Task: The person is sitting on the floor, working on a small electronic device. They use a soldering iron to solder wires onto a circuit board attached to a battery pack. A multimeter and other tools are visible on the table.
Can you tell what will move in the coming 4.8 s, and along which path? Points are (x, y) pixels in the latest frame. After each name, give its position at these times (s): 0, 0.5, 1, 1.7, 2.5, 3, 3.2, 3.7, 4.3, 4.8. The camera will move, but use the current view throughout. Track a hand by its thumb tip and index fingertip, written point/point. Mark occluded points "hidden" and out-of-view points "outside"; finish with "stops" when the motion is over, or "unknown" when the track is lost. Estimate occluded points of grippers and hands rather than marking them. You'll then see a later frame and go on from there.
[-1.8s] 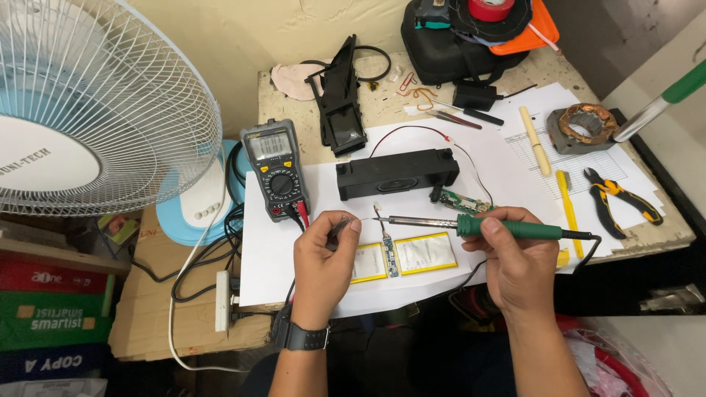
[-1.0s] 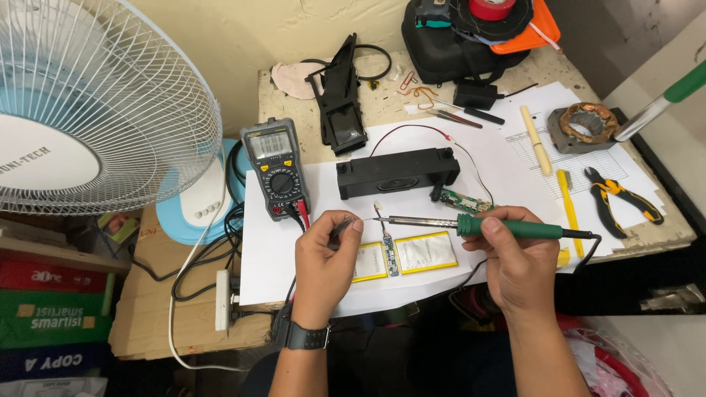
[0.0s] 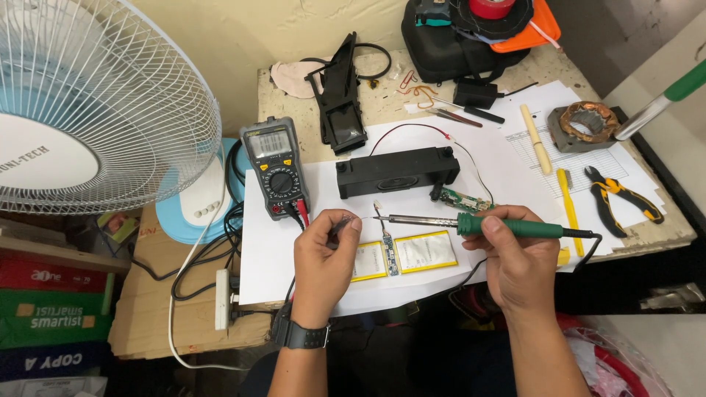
green-handled soldering iron: (468, 224) (467, 224) (480, 220) outside outside (687, 109) (678, 112) (653, 81) (610, 115) (610, 115)
left hand: (351, 222)/(358, 222) (352, 223)/(359, 223) (333, 215)/(347, 206) (347, 220)/(350, 208) (345, 226)/(350, 205) (345, 232)/(353, 204) (346, 231)/(353, 204) (346, 231)/(351, 203) (349, 226)/(353, 200) (330, 311)/(334, 287)
right hand: (488, 217)/(486, 216) (488, 216)/(486, 215) (501, 215)/(499, 215) outside outside (664, 106)/(680, 127) (653, 111)/(678, 155) (623, 81)/(665, 93) (518, 273)/(535, 247) (418, 372)/(412, 361)

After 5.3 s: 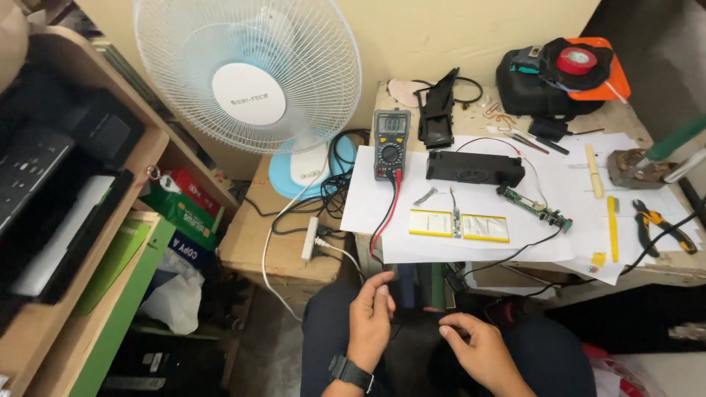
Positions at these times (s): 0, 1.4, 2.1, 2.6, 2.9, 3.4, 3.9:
right hand: (444, 329)/(439, 326) (438, 339)/(435, 338) (435, 343)/(432, 339) stops

